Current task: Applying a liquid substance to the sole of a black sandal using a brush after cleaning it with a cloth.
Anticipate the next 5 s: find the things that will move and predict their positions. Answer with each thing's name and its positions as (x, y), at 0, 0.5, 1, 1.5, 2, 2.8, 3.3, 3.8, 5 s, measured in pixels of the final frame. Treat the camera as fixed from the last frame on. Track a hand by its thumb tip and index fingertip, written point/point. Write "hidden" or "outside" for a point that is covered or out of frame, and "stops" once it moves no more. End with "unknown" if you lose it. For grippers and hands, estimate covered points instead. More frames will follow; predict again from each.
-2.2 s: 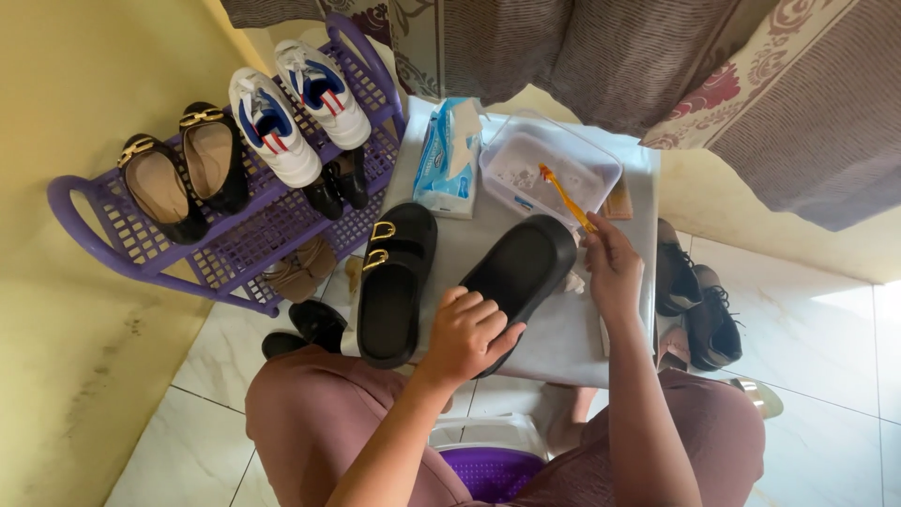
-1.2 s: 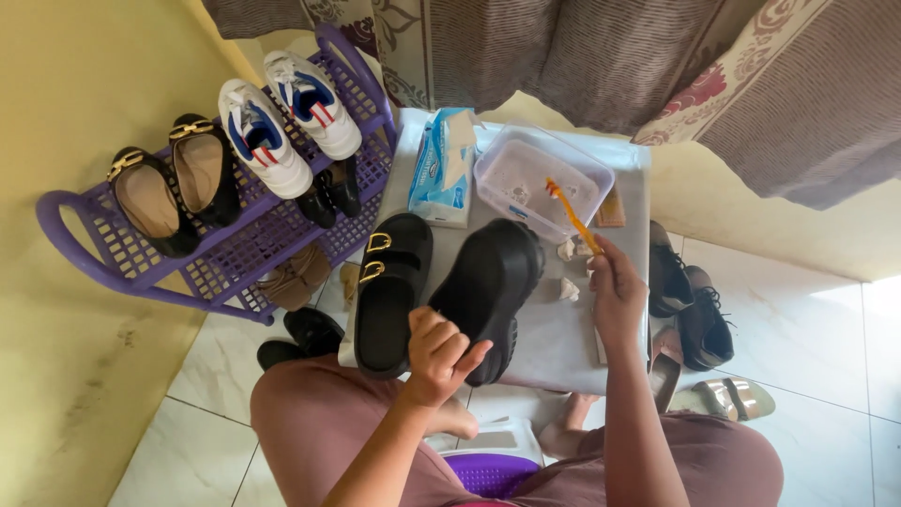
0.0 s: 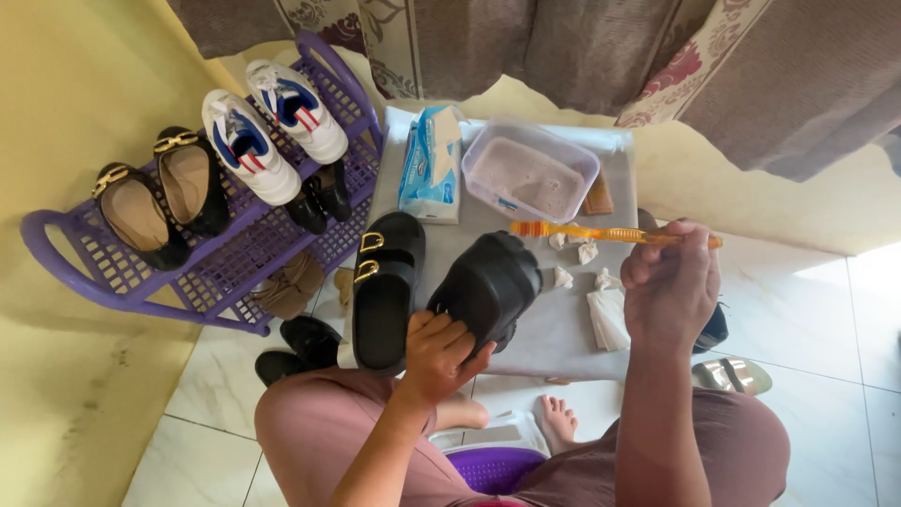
black platform sandal: (484, 289) (499, 291) (521, 306) (510, 298) (516, 301) (509, 291) (506, 310) (493, 299) (478, 288)
orange toothbrush: (612, 234) (611, 239) (624, 234) (628, 266) (630, 252) (594, 266) (600, 269) (582, 279) (564, 265)
left hand: (493, 343)/(464, 356) (503, 342)/(473, 353) (515, 349)/(482, 361) (511, 345)/(477, 359) (510, 345)/(477, 360) (494, 332)/(481, 319) (451, 302)/(456, 322) (444, 295)/(450, 312) (431, 291)/(445, 316)
right hand: (702, 237)/(672, 228) (686, 209)/(662, 212) (699, 205)/(671, 211) (705, 227)/(677, 237) (710, 224)/(684, 230) (649, 268)/(657, 261) (640, 283)/(628, 282) (619, 293)/(617, 291) (591, 284)/(592, 273)

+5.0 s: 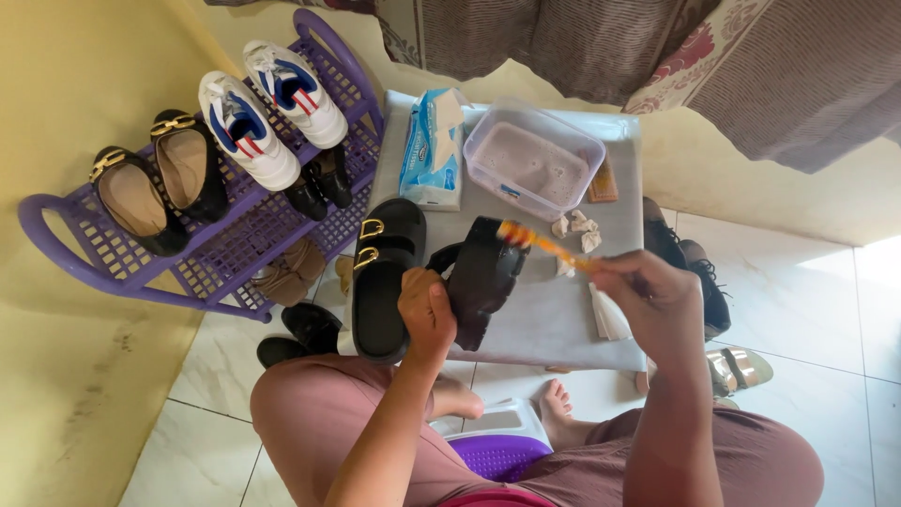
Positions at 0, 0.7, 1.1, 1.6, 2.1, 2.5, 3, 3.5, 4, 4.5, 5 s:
orange toothbrush: (567, 256) (567, 250) (566, 253) (559, 279) (557, 286) (554, 295) (546, 303) (561, 296) (569, 274) (569, 283) (572, 266)
right hand: (595, 276)/(595, 265) (592, 270)/(593, 258) (590, 276)/(592, 263) (585, 290)/(584, 284) (589, 297)/(584, 293) (577, 301)/(574, 303) (570, 308)/(565, 309) (584, 300)/(581, 301) (598, 285)/(594, 281) (600, 293)/(601, 292) (589, 279)/(592, 275)

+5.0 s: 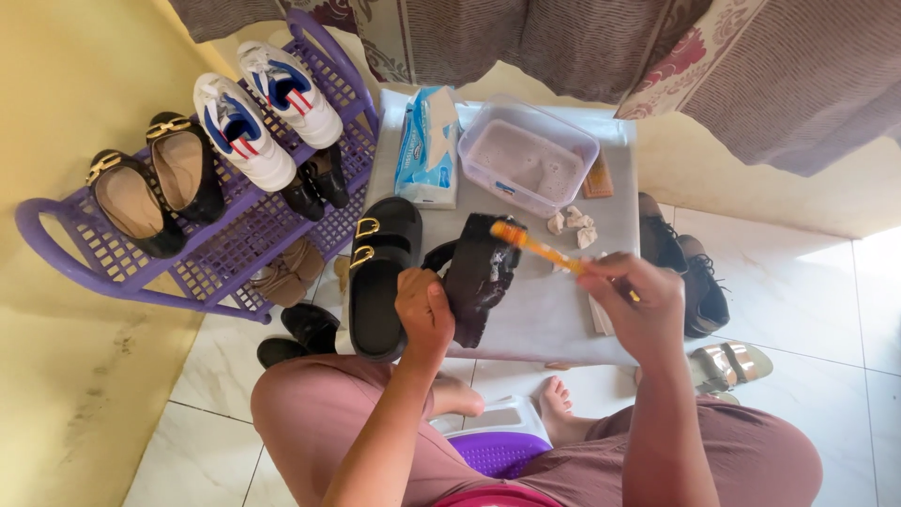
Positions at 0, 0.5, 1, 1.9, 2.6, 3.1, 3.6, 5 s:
black platform sandal: (474, 273) (474, 272) (483, 271) (494, 274) (490, 265) (489, 259) (499, 256) (495, 263)
orange toothbrush: (566, 262) (562, 269) (569, 234) (610, 290) (592, 264) (575, 271) (575, 282) (594, 257)
left hand: (430, 283)/(444, 303) (429, 282)/(443, 304) (440, 286)/(450, 302) (453, 285)/(455, 302) (473, 289)/(459, 287) (465, 288)/(460, 280) (477, 286)/(471, 280) (472, 293)/(466, 288)
right hand: (583, 274)/(586, 270) (574, 278)/(577, 271) (607, 277)/(614, 257) (678, 281)/(647, 296) (669, 280)/(629, 280) (641, 279)/(613, 277) (634, 284)/(608, 286) (668, 270)/(633, 273)

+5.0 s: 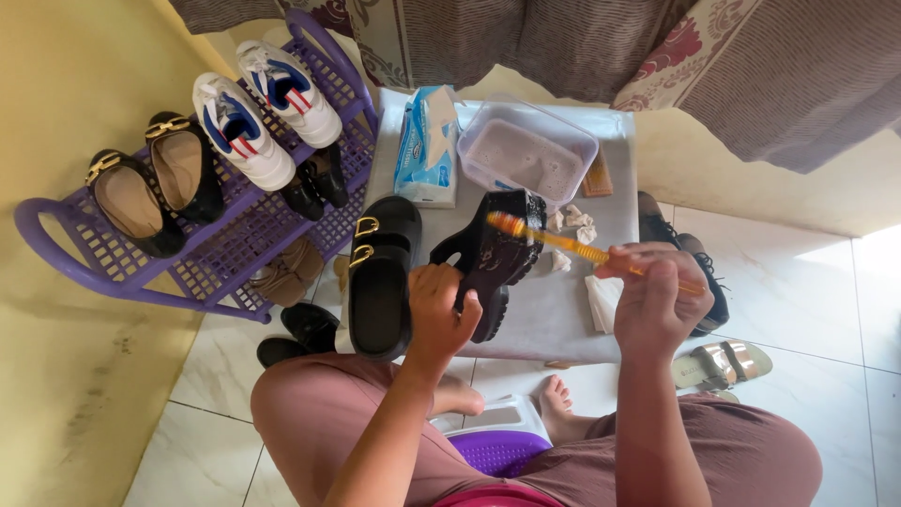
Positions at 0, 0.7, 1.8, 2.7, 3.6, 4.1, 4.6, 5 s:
black platform sandal: (494, 261) (491, 258) (480, 256) (482, 258) (492, 271) (505, 306) (510, 335) (524, 356)
orange toothbrush: (593, 253) (584, 278) (598, 270) (602, 267) (620, 253) (629, 274) (616, 284) (596, 293)
left hand: (471, 291)/(465, 286) (467, 289)/(460, 281) (460, 287)/(454, 277) (461, 289)/(455, 282) (471, 307)/(462, 305) (464, 338)/(459, 338) (493, 381)/(456, 359) (511, 387)/(480, 377)
right hand: (666, 266)/(631, 270) (650, 279)/(619, 284) (672, 281)/(638, 284) (674, 284)/(635, 286) (695, 254)/(661, 271) (700, 249)/(675, 272) (679, 251)/(654, 274) (640, 256)/(626, 278)

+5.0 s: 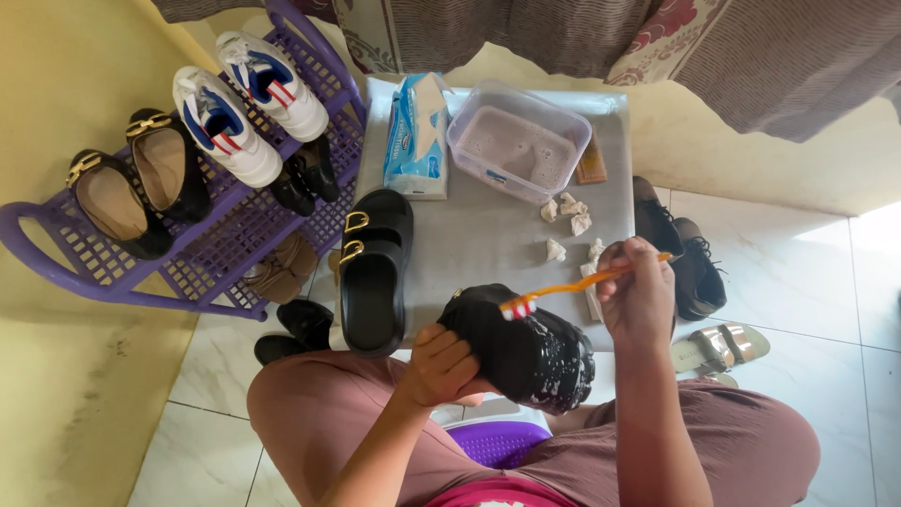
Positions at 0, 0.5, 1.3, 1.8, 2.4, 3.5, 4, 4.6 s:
black platform sandal: (515, 348) (500, 354) (492, 334) (471, 309) (473, 306) (467, 288) (483, 286) (485, 285)
orange toothbrush: (587, 282) (589, 289) (576, 285) (550, 265) (564, 267) (588, 284) (607, 288) (614, 270)
left hand: (503, 380)/(472, 371) (480, 397)/(458, 375) (478, 375)/(447, 367) (470, 354)/(440, 350) (472, 352)/(441, 344) (473, 337)/(441, 333) (483, 338)/(451, 329) (485, 336)/(451, 329)
right hand: (631, 243)/(618, 266) (625, 246)/(615, 267) (605, 247)/(600, 262) (592, 251)/(589, 264) (620, 253)/(609, 266) (671, 258)/(636, 277) (689, 256)/(653, 285) (694, 254)/(659, 281)

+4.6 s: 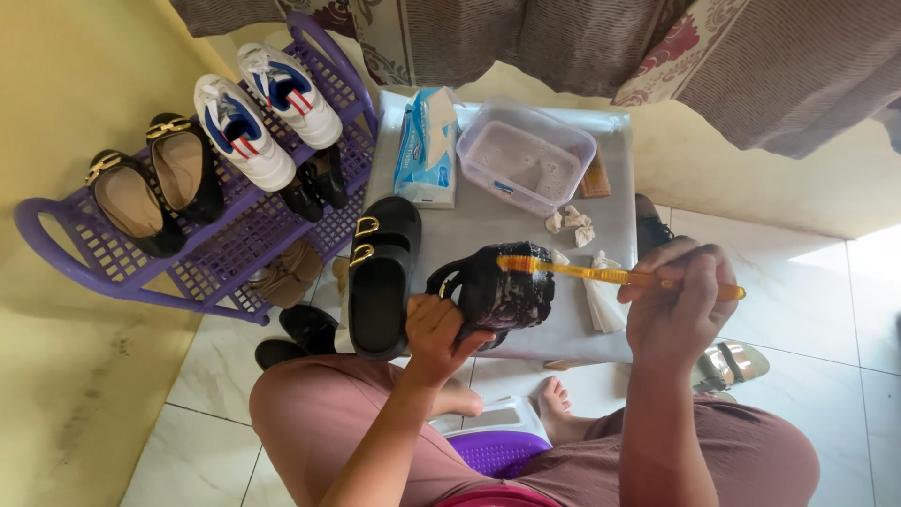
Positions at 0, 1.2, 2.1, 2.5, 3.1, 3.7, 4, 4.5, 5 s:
black platform sandal: (494, 290) (485, 274) (479, 269) (468, 266) (477, 270) (489, 274) (488, 273) (482, 271) (480, 267)
orange toothbrush: (621, 277) (597, 300) (596, 295) (602, 288) (589, 293) (603, 287) (606, 285) (594, 292) (597, 297)
left hand: (493, 339)/(459, 332) (483, 326)/(453, 321) (478, 315)/(449, 317) (470, 307)/(440, 313) (478, 319)/(448, 318) (488, 323)/(456, 320) (486, 322)/(456, 319) (480, 319)/(451, 319) (481, 311)/(449, 314)
right hand: (698, 263)/(664, 288) (676, 287)/(636, 305) (675, 281)/(637, 300) (681, 276)/(642, 294) (663, 278)/(626, 298) (681, 272)/(646, 295) (685, 278)/(650, 299) (671, 294)/(634, 303) (673, 298)/(634, 306)

